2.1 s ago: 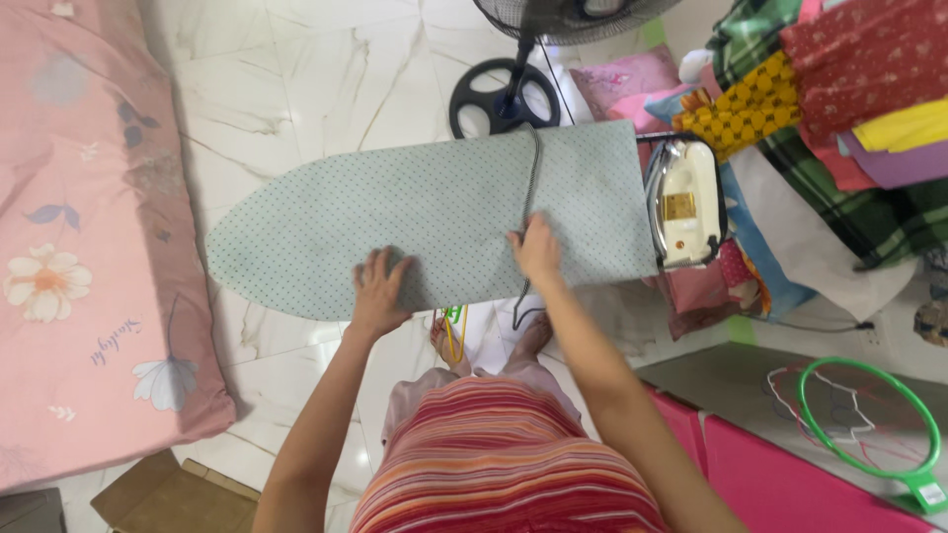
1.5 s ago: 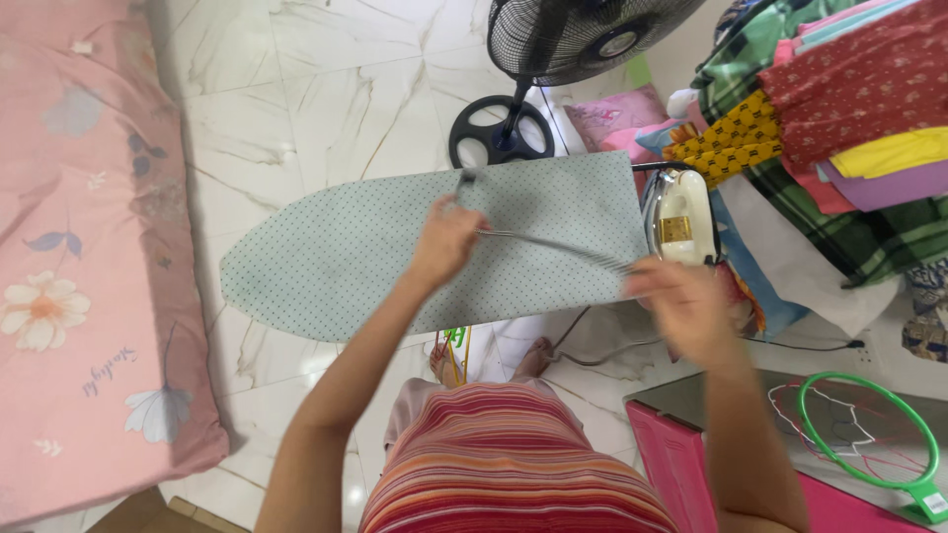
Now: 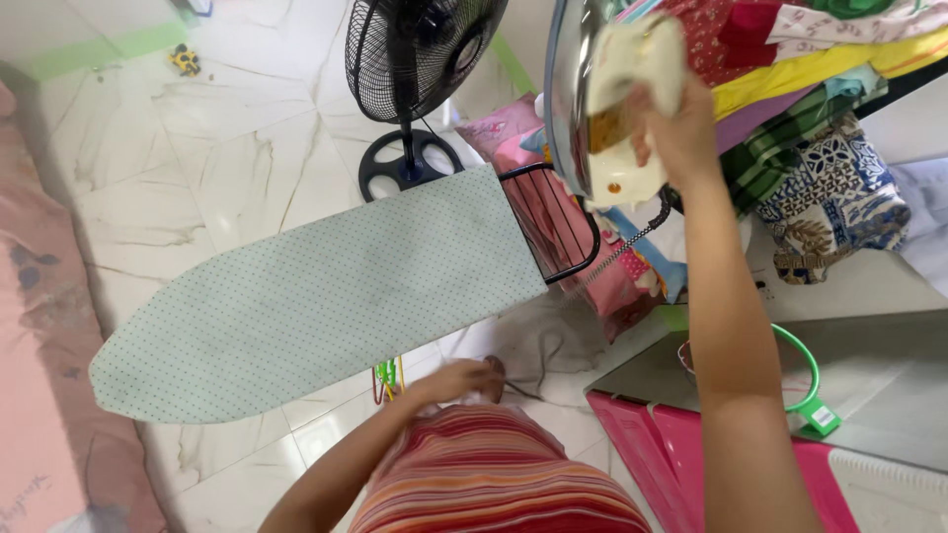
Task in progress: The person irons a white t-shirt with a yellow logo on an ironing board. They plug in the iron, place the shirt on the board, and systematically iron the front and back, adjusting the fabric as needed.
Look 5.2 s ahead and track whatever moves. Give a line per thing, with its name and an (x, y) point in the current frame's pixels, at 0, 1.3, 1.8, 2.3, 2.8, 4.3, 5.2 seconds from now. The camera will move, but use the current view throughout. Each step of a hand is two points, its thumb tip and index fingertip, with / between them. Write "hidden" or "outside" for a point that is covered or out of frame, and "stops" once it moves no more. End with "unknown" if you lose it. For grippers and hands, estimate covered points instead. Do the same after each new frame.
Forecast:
cream clothes iron: (615, 111) (553, 232) stops
braided iron power cord: (570, 303) (533, 377) (605, 429) (658, 469) (713, 332) (635, 295) (656, 291)
left hand: (491, 379)/(500, 379) (500, 358)/(505, 373) (594, 357)/(598, 356) (617, 384)/(610, 370) (572, 370)/(578, 365) (697, 337)/(711, 324) (698, 339)/(714, 327)
right hand: (627, 93)/(632, 92) (554, 358)/(564, 372) (599, 403)/(609, 391) (640, 387)/(633, 373) (748, 301)/(745, 304) (685, 345)/(678, 346) (693, 355)/(686, 354)

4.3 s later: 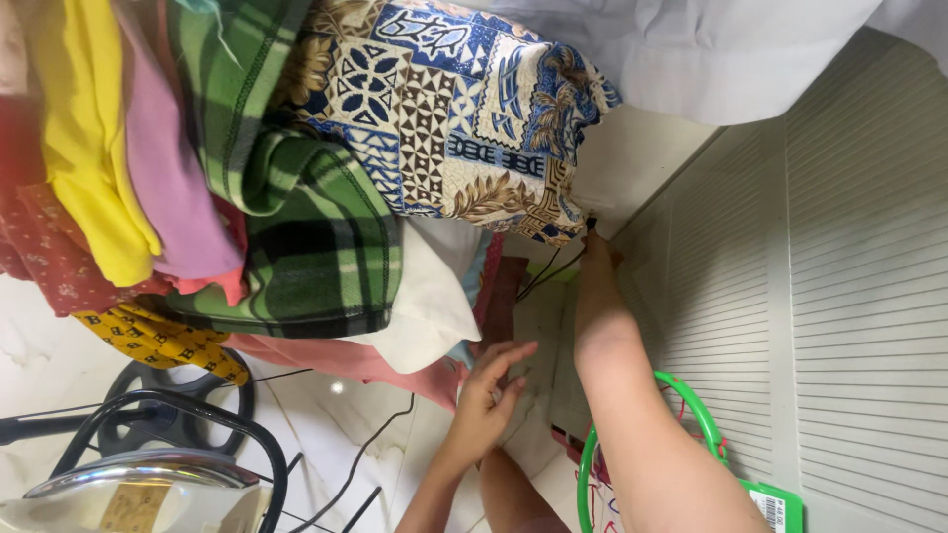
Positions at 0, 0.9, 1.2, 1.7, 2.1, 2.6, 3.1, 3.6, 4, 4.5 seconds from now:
pale green dotted ironing board: outside outside outside outside outside outside outside outside outside (211, 455)
black standing fan: (133, 417) (133, 417) (133, 417) (133, 417) (133, 417) (133, 417) outside outside outside (47, 90)
left hand: (520, 385)/(534, 349) (496, 426)/(511, 394) (476, 505)/(482, 472) (334, 498)/(331, 472) (190, 519)/(183, 493) (102, 459)/(90, 440) (114, 429)/(98, 410) (179, 476)/(163, 461) (219, 463)/(176, 454) outside
right hand: (619, 233)/(614, 236) (635, 238)/(629, 239) (601, 248)/(596, 247) (598, 221)/(597, 220) (287, 239)/(285, 233) outside outside outside outside (215, 388)/(195, 355)

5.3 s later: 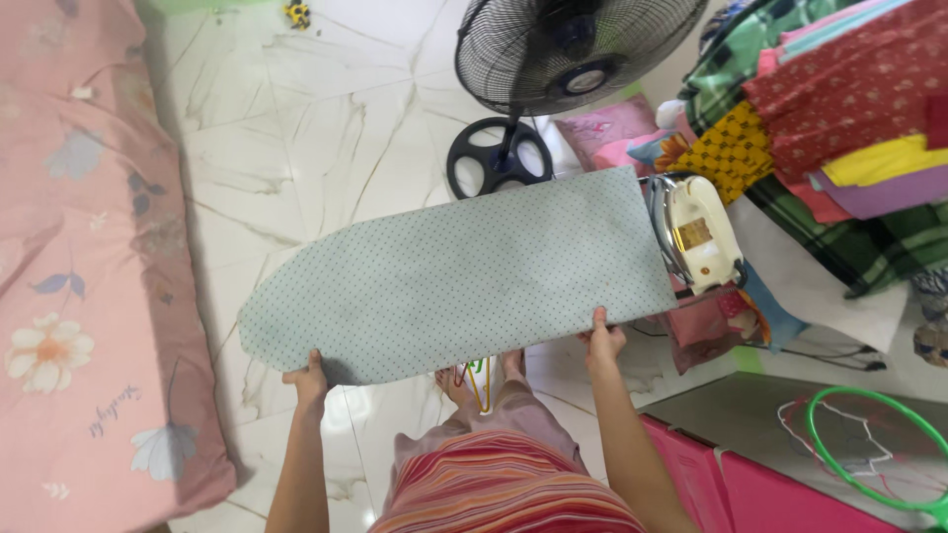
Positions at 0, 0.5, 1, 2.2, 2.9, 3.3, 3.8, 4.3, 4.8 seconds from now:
pale green dotted ironing board: (467, 278) (680, 411) stops
white t-shirt with yellow logo: hidden hidden hidden outside outside (564, 469) (553, 340) (513, 341) (525, 400)
left hand: (315, 341)/(290, 362) (465, 349)/(440, 299) (479, 350)/(464, 315) outside outside outside (208, 328)/(167, 326) (467, 334)/(477, 291) (609, 386)/(592, 369)
right hand: (599, 301)/(598, 308) (569, 320)/(594, 261) (566, 313)/(566, 248) outside outside (625, 304)/(624, 289) (672, 284)/(651, 239) (637, 346)/(671, 324) (658, 426)/(656, 365)

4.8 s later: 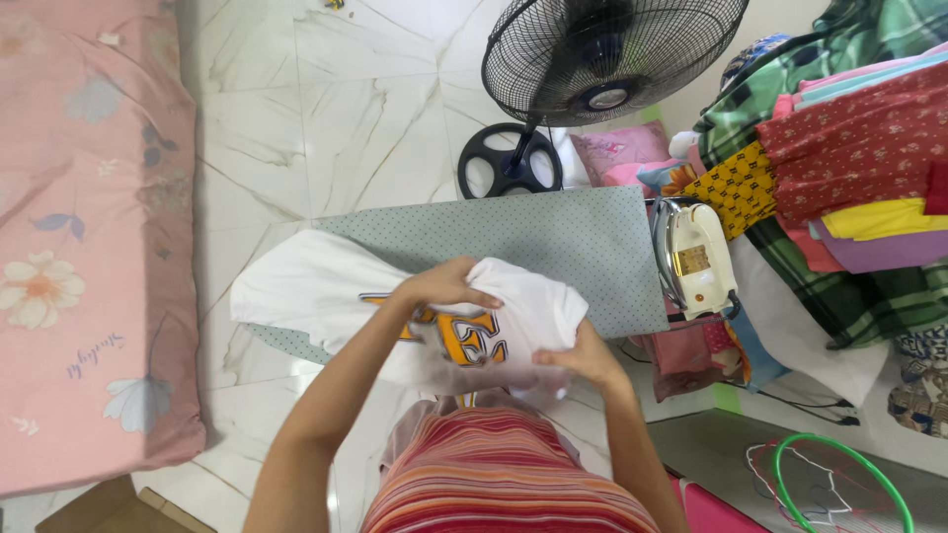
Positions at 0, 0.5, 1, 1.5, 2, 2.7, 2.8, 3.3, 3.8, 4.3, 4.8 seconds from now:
white t-shirt with yellow logo: (422, 311) (443, 318) (486, 332) (489, 264) (467, 293) (447, 289) (444, 299) (449, 292) (446, 281) (445, 282) (488, 283)
left hand: (496, 305)/(490, 295) (259, 277)/(269, 269) (191, 290)/(142, 275) (381, 299)/(315, 268) (321, 364)/(303, 338) (275, 288)/(245, 243) (323, 282)/(277, 240) (385, 264)/(374, 250) (383, 247)/(367, 237) (376, 237)/(364, 232) (334, 244)/(320, 236)
right hand: (539, 355)/(552, 305) (623, 327)/(625, 327) (774, 294)/(798, 285) (589, 300)/(618, 278) (571, 321)/(579, 318) (606, 255)/(611, 262) (603, 257)/(608, 260) (638, 235)/(643, 243) (669, 191)/(691, 187) (587, 224)/(611, 218) (680, 222)/(681, 221)

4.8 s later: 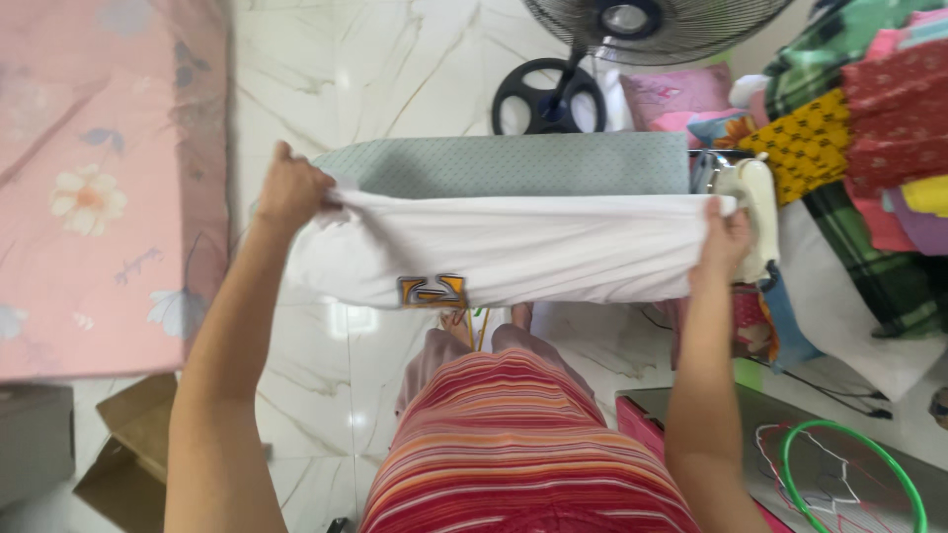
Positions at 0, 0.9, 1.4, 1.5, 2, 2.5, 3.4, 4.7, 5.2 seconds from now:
white t-shirt with yellow logo: (496, 252) (453, 266) (461, 313) (454, 302) (468, 236) (452, 223) (451, 210) (491, 232) (483, 279)
left hand: (336, 201)/(321, 191) (319, 173)/(300, 168) (238, 311)/(236, 305) (203, 265)/(196, 234) (342, 189)/(282, 172) (277, 221)/(266, 228) (317, 180)/(286, 168) (308, 212)/(296, 195) (198, 295)/(196, 265)
right hand: (715, 198)/(717, 196) (630, 205)/(633, 207) (778, 308)/(776, 306) (813, 290)/(808, 293) (637, 188)/(666, 153) (647, 255)/(661, 261) (614, 185)/(635, 168) (701, 293)/(707, 277) (805, 302)/(811, 298)

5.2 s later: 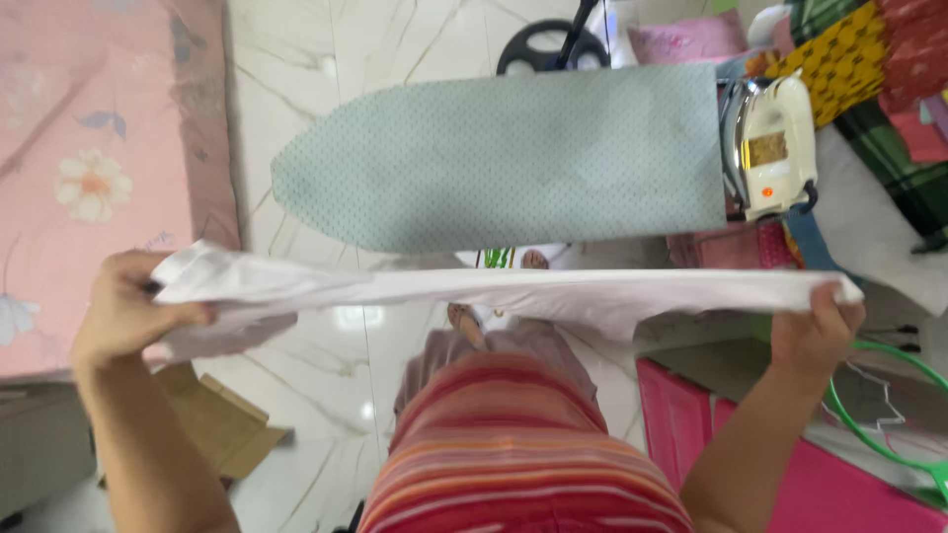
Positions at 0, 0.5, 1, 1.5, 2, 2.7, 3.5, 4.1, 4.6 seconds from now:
cream clothes iron: (770, 148) (770, 148) (770, 148) (770, 148) (770, 148) (770, 148) (770, 148) (759, 122) (740, 145)
white t-shirt with yellow logo: (496, 293) (501, 245) (480, 198) (471, 204) (446, 215) (446, 215) (460, 219) (454, 210) (439, 214)
left hand: (211, 315)/(207, 285) (284, 111)/(249, 112) (308, 120)/(306, 109) (293, 185)/(278, 191) (459, 216)/(440, 183) (399, 229)/(373, 191) (406, 237)/(401, 215) (592, 196)/(584, 156) (638, 213)/(629, 155)
right hand: (829, 287)/(835, 283) (728, 173)/(750, 176) (647, 145)/(652, 147) (589, 199)/(617, 171) (515, 214)/(523, 176) (622, 241)/(644, 219) (630, 217)/(653, 200) (759, 147)/(769, 131) (718, 154)/(737, 160)

